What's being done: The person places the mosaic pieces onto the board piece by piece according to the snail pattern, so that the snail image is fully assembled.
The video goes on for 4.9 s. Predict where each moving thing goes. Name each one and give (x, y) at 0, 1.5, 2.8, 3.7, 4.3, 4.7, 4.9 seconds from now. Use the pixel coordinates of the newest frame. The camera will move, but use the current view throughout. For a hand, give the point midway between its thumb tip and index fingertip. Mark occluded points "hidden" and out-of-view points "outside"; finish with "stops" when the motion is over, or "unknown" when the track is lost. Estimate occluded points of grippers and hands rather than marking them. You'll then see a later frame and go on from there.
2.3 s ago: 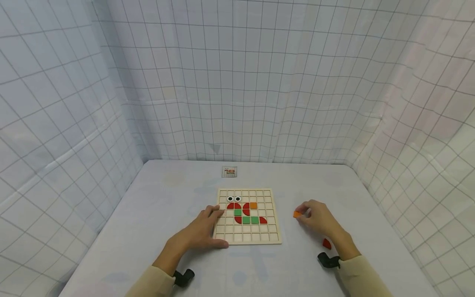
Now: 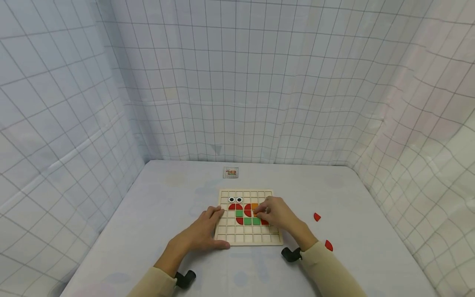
red quarter-circle mosaic tile: (317, 217) hidden (316, 215) (307, 213) (303, 212) (302, 207) (298, 206)
right hand: (248, 214) (282, 210) (303, 216) (298, 215) (296, 213) (292, 208) (289, 208)

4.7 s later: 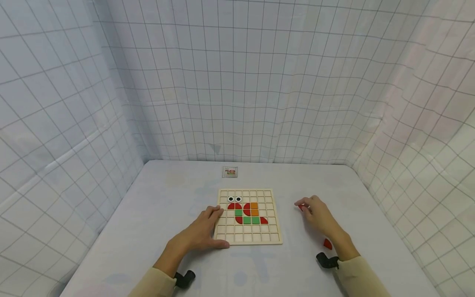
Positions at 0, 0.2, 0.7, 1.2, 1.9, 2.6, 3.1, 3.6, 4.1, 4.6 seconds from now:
red quarter-circle mosaic tile: (301, 206) (297, 205) (287, 205) (280, 203) (266, 202) (262, 205) stops
right hand: (291, 207) (288, 207) (278, 206) (271, 204) (256, 201) (253, 203) (254, 206) (258, 208) (267, 213) (292, 222)

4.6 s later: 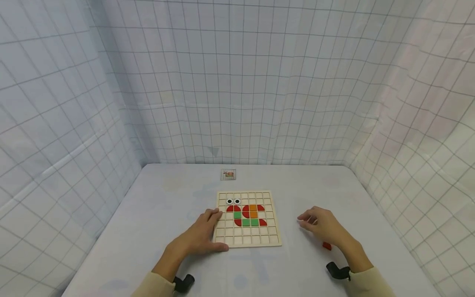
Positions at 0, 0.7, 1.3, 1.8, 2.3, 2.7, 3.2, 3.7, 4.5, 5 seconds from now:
red quarter-circle mosaic tile: (327, 246) (326, 243) (323, 239) (319, 237) (310, 232) (297, 224) (286, 216) (279, 218) (266, 216) (263, 215)
right hand: (291, 224) (317, 242) (315, 241) (310, 239) (300, 233) (289, 226) (277, 220) (271, 220) (258, 218) (256, 216)

